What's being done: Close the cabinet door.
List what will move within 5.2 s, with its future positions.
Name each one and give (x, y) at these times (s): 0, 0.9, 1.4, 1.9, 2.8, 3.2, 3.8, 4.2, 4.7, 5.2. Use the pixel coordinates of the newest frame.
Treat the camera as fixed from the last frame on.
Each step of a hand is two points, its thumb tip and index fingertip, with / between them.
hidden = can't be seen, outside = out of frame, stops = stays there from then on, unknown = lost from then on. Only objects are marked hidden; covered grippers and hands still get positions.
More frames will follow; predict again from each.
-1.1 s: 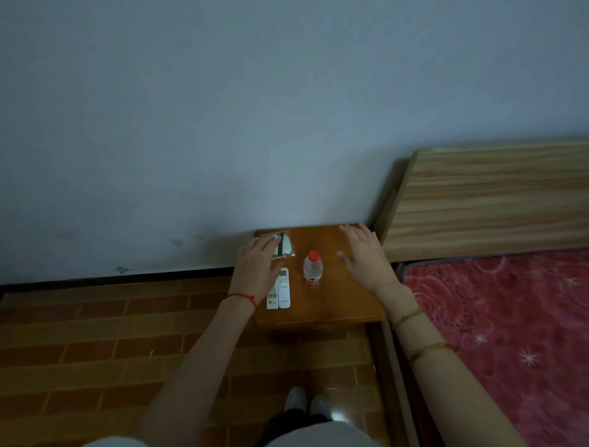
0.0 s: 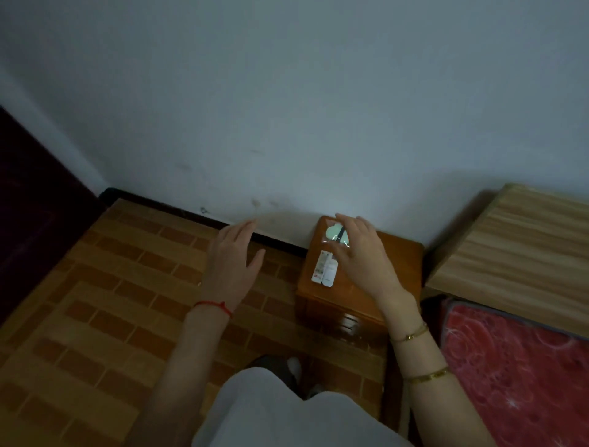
left hand: (261, 247)/(253, 219) outside outside outside unknown
right hand: (331, 240)/(339, 213) outside outside outside outside unknown

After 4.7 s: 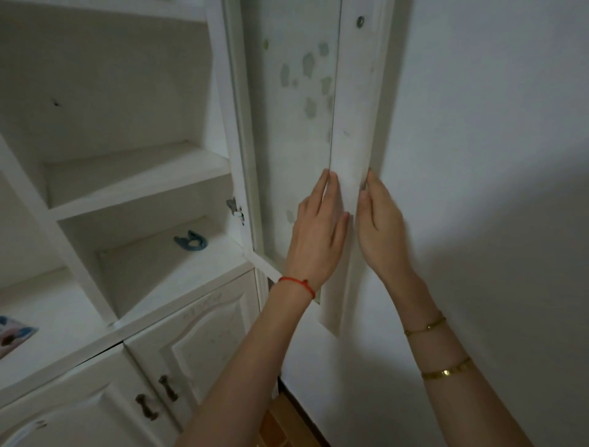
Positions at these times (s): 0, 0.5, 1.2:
white cabinet door with glass panel: (308, 143) (265, 163) (146, 134)
left hand: (344, 211)/(331, 176) (292, 245)/(258, 197) (85, 248)/(35, 213)
right hand: (365, 191)/(365, 169) (294, 220)/(288, 182) (86, 238)/(75, 185)

